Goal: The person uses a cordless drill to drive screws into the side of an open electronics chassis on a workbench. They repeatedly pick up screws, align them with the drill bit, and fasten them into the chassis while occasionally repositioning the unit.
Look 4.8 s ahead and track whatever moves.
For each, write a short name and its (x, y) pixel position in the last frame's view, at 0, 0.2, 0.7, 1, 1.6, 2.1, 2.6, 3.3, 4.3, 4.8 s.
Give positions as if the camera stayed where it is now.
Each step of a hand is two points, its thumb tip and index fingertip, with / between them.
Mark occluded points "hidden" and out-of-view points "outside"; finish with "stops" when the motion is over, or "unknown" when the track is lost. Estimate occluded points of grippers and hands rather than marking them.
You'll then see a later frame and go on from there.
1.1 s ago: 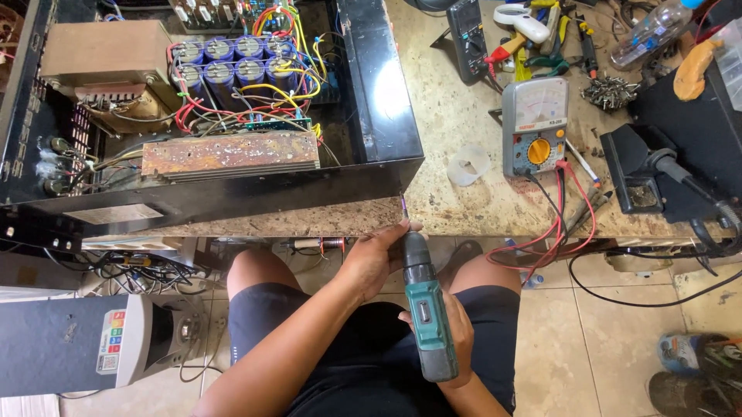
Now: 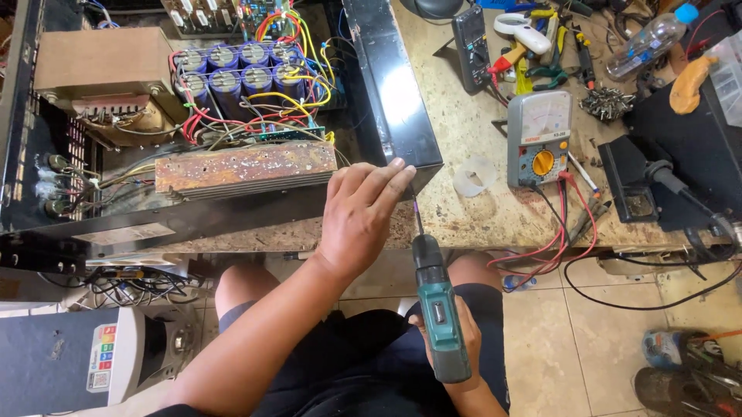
teal cordless drill: (441, 313) (435, 315) (465, 346) (528, 342) (604, 291) (584, 275) (596, 279) (573, 330) (463, 357) (420, 326)
small dark screw: hidden hidden hidden hidden hidden hidden hidden (455, 230) (410, 240) (391, 212)
left hand: (384, 186)/(409, 168) (391, 184)/(411, 166) (400, 168)/(422, 166) (475, 214)/(471, 185) (485, 210)/(491, 156) (472, 212)/(501, 165) (499, 206)/(491, 158) (449, 230)/(453, 227) (412, 255)/(412, 249) (400, 242)/(391, 251)
right hand: (414, 312)/(433, 315) (413, 311)/(432, 310) (439, 346)/(465, 321) (494, 343)/(517, 332) (574, 316)/(573, 301) (556, 300)/(563, 277) (564, 302)/(573, 296) (538, 348)/(533, 346) (447, 361)/(455, 355) (401, 331)/(429, 300)

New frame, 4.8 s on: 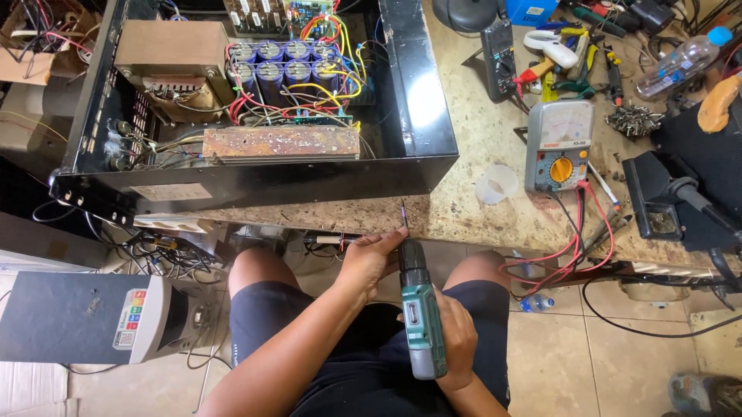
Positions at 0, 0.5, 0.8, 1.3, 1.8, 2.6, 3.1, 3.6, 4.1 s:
teal cordless drill: (420, 313) (420, 310) (421, 308) (422, 309) (421, 310) (422, 306) (412, 307) (416, 309) (431, 342)
left hand: (407, 229)/(399, 237) (408, 225)/(404, 237) (408, 225)/(400, 240) (407, 225)/(401, 240) (406, 225)/(404, 238) (400, 227)/(404, 236) (410, 170)/(393, 157) (405, 159)/(388, 173) (423, 175)/(397, 147)
right hand: (401, 316)/(430, 288) (401, 312)/(424, 293) (400, 312)/(424, 294) (400, 312)/(424, 294) (400, 311)/(422, 294) (398, 311)/(423, 295) (406, 311)/(427, 284) (433, 303)/(431, 289) (431, 336)/(435, 310)

